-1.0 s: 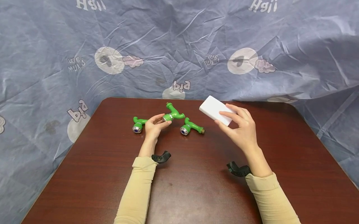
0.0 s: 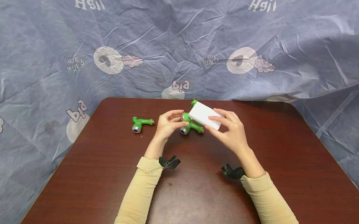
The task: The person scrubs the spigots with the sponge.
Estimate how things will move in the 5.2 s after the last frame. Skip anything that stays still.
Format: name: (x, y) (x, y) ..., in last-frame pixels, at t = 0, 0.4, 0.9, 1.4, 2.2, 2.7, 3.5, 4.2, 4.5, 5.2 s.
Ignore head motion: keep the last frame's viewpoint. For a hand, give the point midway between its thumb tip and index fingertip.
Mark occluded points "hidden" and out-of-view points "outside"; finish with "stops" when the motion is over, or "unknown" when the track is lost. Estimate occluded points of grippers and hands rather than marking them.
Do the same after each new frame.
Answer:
white rectangular sponge: (205, 116) (206, 115) (203, 117) (207, 114) (209, 117) (216, 113) (210, 114) (213, 110) (209, 114) (212, 112)
green spigot with chrome knob: (189, 116) (191, 119) (190, 121) (194, 120) (192, 115) (193, 114) (192, 116) (195, 119) (194, 123) (193, 123)
left hand: (190, 118) (192, 118) (192, 119) (193, 120) (190, 117) (188, 116) (191, 114) (195, 118) (199, 121) (198, 121)
right hand: (213, 123) (214, 123) (212, 125) (215, 121) (219, 124) (225, 120) (217, 120) (218, 118) (215, 121) (218, 119)

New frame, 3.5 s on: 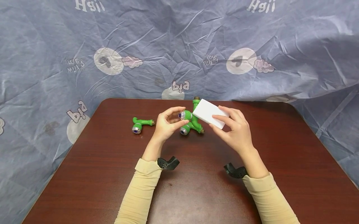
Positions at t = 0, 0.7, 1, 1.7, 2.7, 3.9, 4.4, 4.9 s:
white rectangular sponge: (210, 114) (213, 110) (208, 114) (211, 112) (205, 119) (205, 116) (210, 115) (206, 117)
green spigot with chrome knob: (191, 116) (194, 119) (194, 124) (193, 123) (188, 119) stops
left hand: (190, 115) (195, 118) (198, 121) (198, 121) (194, 117) (195, 118) (194, 116) (193, 116)

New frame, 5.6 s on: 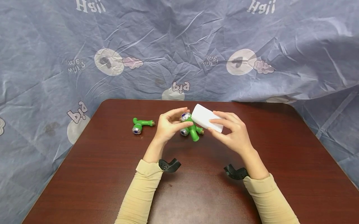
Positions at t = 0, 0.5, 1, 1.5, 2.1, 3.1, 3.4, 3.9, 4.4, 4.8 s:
white rectangular sponge: (207, 118) (207, 120) (208, 119) (208, 117) (209, 116) (210, 113) (209, 113) (217, 110) (215, 110) (209, 113)
green spigot with chrome knob: (190, 122) (190, 124) (189, 124) (191, 123) (190, 118) (192, 117) (192, 117) (191, 113) stops
left hand: (193, 117) (193, 122) (192, 121) (195, 124) (193, 119) (195, 120) (196, 119) (191, 115) stops
right hand: (215, 126) (216, 127) (217, 124) (217, 125) (217, 123) (217, 121) (216, 121) (222, 118) (220, 119) (216, 122)

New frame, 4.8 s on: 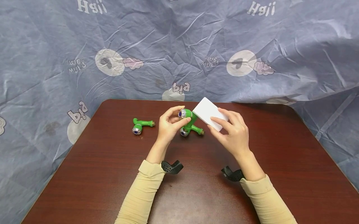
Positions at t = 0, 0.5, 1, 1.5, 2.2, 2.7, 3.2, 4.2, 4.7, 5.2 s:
white rectangular sponge: (209, 113) (207, 116) (207, 115) (207, 116) (202, 118) (199, 121) (207, 117) (203, 118) (211, 113) (208, 116)
green spigot with chrome knob: (190, 116) (189, 116) (192, 116) (190, 117) (189, 123) (193, 128) (190, 118) (187, 113) (187, 109) (185, 107)
left hand: (190, 113) (189, 114) (187, 114) (191, 115) (192, 123) (191, 124) (187, 118) (186, 116) (183, 113) (182, 112)
right hand: (216, 122) (213, 125) (214, 123) (214, 124) (210, 127) (207, 129) (214, 125) (211, 126) (217, 120) (217, 123)

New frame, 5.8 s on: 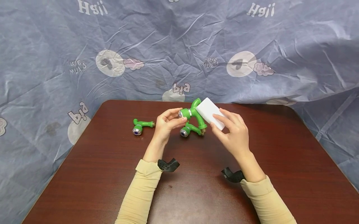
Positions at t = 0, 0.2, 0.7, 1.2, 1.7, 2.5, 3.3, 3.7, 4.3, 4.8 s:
white rectangular sponge: (211, 113) (207, 116) (212, 116) (203, 120) (200, 122) (194, 132) (206, 128) (212, 121) (206, 119) (206, 120)
green spigot with chrome knob: (193, 112) (189, 109) (188, 109) (186, 111) (184, 112) (182, 115) (185, 122) (186, 124) (192, 133) (193, 136)
left hand: (187, 114) (184, 112) (183, 111) (185, 111) (185, 111) (188, 113) (189, 115) (191, 117) (201, 124) (203, 126)
right hand: (218, 120) (216, 124) (220, 122) (210, 128) (208, 130) (203, 139) (216, 133) (222, 125) (215, 126) (216, 126)

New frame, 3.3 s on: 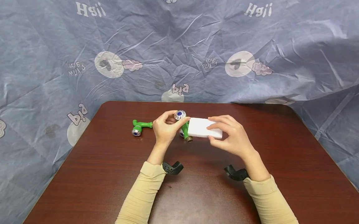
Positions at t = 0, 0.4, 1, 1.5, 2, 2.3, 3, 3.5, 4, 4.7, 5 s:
white rectangular sponge: (204, 128) (210, 121) (204, 119) (204, 120) (205, 121) (210, 115) (208, 120) (209, 119) (209, 118) (207, 120) (205, 120)
green spigot with chrome knob: (183, 122) (184, 124) (191, 133) (191, 136) (191, 136) (191, 129) (188, 126) (192, 125) (193, 126) (186, 121) (187, 126)
left hand: (187, 115) (190, 117) (199, 124) (201, 126) (200, 127) (199, 126) (194, 121) (192, 122) (193, 123) (192, 119) (189, 117)
right hand: (214, 133) (220, 125) (213, 125) (214, 126) (214, 127) (219, 122) (217, 126) (218, 125) (218, 125) (215, 126) (213, 126)

